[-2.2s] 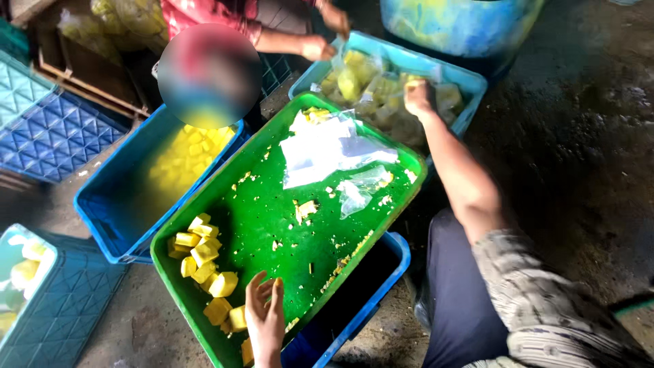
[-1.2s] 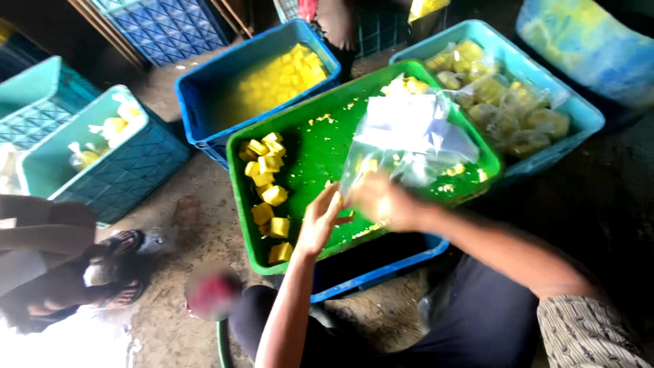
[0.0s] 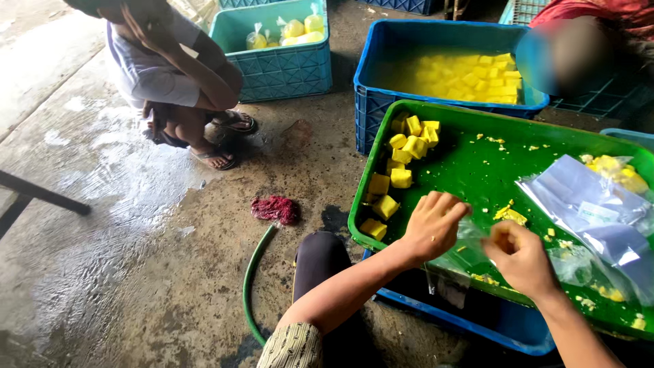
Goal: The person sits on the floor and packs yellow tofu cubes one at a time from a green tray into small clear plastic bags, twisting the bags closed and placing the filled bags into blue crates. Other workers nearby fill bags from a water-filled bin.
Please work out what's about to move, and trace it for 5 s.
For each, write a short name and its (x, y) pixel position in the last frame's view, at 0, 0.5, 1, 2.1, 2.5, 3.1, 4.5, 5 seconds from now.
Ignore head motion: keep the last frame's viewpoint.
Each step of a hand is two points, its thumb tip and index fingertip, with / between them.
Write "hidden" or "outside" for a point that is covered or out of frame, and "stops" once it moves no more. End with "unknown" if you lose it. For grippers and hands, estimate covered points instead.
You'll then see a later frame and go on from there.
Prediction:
small clear plastic bag: (468, 243) (469, 237) (466, 211) (476, 225) (496, 234) (492, 227) (442, 203) (375, 191)
left hand: (455, 218)/(471, 210) (457, 219)/(456, 211) (435, 190)/(429, 173) (453, 219)/(449, 198) (466, 241)/(481, 226) (460, 234)/(471, 211) (422, 203)/(423, 193) (358, 185)/(358, 177)
right hand: (482, 243)/(490, 244) (489, 233)/(504, 242) (494, 231)/(499, 233) (498, 247)/(501, 216) (507, 219)/(516, 198) (499, 228)/(505, 209) (451, 222)/(440, 203) (403, 199)/(406, 174)

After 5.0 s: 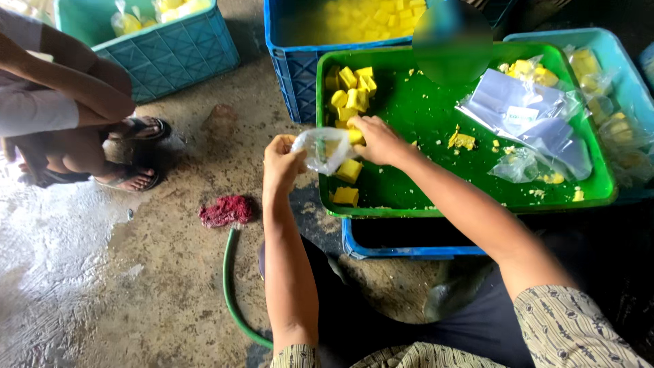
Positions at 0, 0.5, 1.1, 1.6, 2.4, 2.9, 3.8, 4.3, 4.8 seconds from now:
small clear plastic bag: (323, 149) (313, 120) (316, 119) (316, 115) (304, 113) (368, 145) (388, 171) (404, 189) (421, 189)
handful of yellow tofu cubes: (354, 136) (349, 167) (341, 145) (386, 116) (376, 136) (411, 167) (390, 174) (406, 188) hidden
yellow tofu cube: (345, 195) (345, 195) (345, 195) (345, 195) (345, 195) (345, 195) hidden hidden (366, 205)
left hand: (303, 149)/(301, 141) (300, 132)/(296, 126) (301, 124)/(298, 119) (299, 126)/(295, 123) (290, 126)/(286, 124) (351, 152)/(342, 139) (378, 171)/(378, 175) (414, 197)/(402, 173) (418, 203)/(406, 190)
right hand: (351, 148)/(347, 122) (345, 177)/(351, 152) (342, 160)/(332, 133) (374, 125)/(371, 110) (364, 154)/(377, 115) (404, 183)/(406, 170) (383, 181)/(388, 166) (409, 166)/(401, 150) (349, 221)/(337, 203)

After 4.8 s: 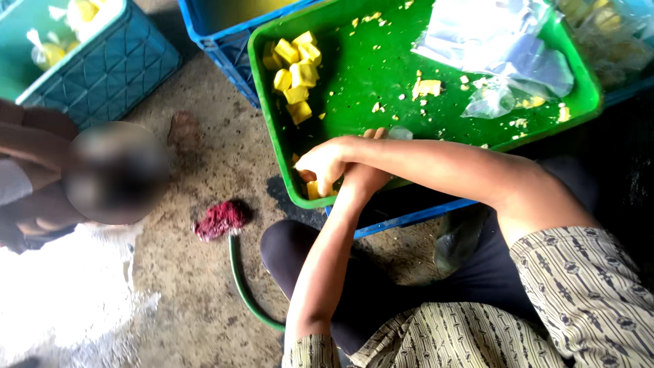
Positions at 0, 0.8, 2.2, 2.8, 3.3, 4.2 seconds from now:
small clear plastic bag: (393, 141) (367, 167) (406, 161) (404, 173) (397, 165) (391, 175)
yellow tofu cube: (317, 189) (373, 160) hidden hidden hidden hidden
handful of yellow tofu cubes: hidden (296, 99) (292, 98) (313, 122) (344, 98) (386, 121)
left hand: (393, 156)/(379, 146) (367, 140)/(353, 118) (405, 163)/(396, 151) (389, 170)/(375, 149) (391, 164)/(370, 158) (367, 166)/(364, 162)
right hand: (328, 196)/(313, 180) (379, 158)/(378, 139) (290, 97)/(284, 80) (314, 140)/(308, 119) (350, 118)/(345, 108) (375, 112)/(365, 112)

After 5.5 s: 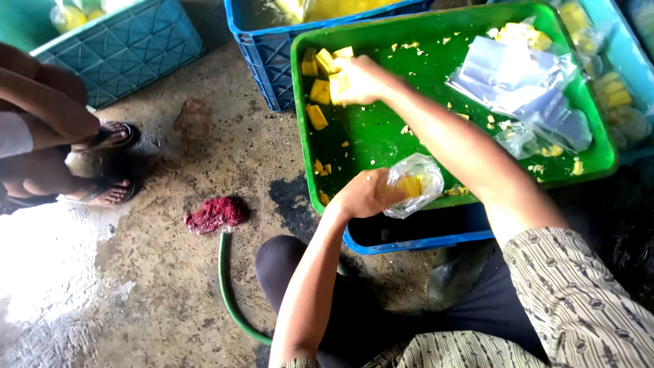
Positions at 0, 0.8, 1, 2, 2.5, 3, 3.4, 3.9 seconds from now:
small clear plastic bag: (412, 186) (416, 184) (415, 191) (432, 192) (433, 186) (431, 179) (429, 181) (418, 205)
handful of yellow tofu cubes: (339, 87) (364, 106) (362, 114) (422, 194) hidden hidden hidden hidden
handful of yellow tofu cubes: hidden (347, 67) (347, 67) (347, 67) (347, 67) (350, 74) (349, 76) (441, 201)
left hand: (405, 196)/(395, 185) (418, 186)/(405, 168) (415, 190)/(408, 170) (423, 191)/(423, 158) (431, 196)/(416, 185) (432, 195)/(417, 181) (421, 196)/(412, 166) (399, 184)/(400, 180)
right hand: (334, 100)/(334, 80) (349, 103)/(351, 86) (352, 121)/(356, 116) (440, 183)/(449, 162) (341, 86)/(360, 57) (336, 66)/(332, 37) (342, 86)/(349, 82) (440, 204)/(429, 185)

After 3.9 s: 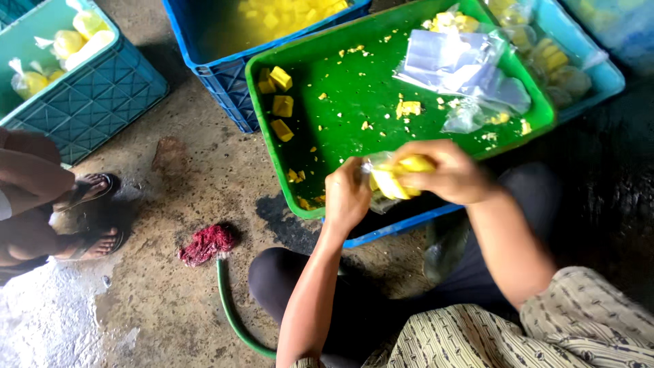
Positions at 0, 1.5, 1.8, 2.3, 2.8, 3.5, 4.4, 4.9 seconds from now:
green plastic tray: (395, 102) (395, 102) (395, 102) (395, 102) (395, 102) (395, 102) (401, 95) (389, 83)
small clear plastic bag: (380, 184) (360, 191) (354, 193) (516, 45) (547, 65) (552, 59) stops
left hand: (365, 171)/(365, 167) (378, 206)/(371, 170) (360, 186)/(366, 172) (381, 159)/(373, 127) (400, 191)/(381, 166) (408, 192)/(383, 171) (400, 198)/(382, 165) (385, 169)/(367, 144)
right hand: (399, 179)/(387, 165) (392, 176)/(391, 155) (404, 203)/(407, 148) outside (569, 31)/(569, 37) (396, 166)/(391, 156) (395, 175)/(394, 169) (415, 137)/(420, 128)

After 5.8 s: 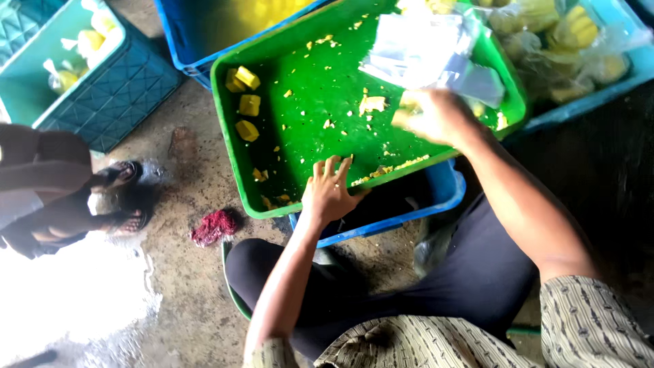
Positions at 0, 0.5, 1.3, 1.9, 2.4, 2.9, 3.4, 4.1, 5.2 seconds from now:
small clear plastic bag: hidden (414, 74) (355, 148) (347, 152) (325, 130) (331, 140) (334, 132) (351, 126) (322, 129)
left hand: (370, 194)/(350, 156) (344, 154)/(328, 134) (345, 144)/(343, 147) (357, 163)/(341, 136) (293, 129)/(284, 127) (316, 131)/(303, 117) (310, 142)/(294, 109) (318, 140)/(304, 110) (311, 139)/(295, 131)
right hand: (397, 123)/(405, 103) (385, 93)/(393, 71) (372, 115)/(366, 108) (358, 146)/(361, 144) (367, 155)/(371, 151) (356, 178)/(341, 143) (372, 152)/(349, 129) (386, 116)/(376, 93) (332, 124)/(319, 105)

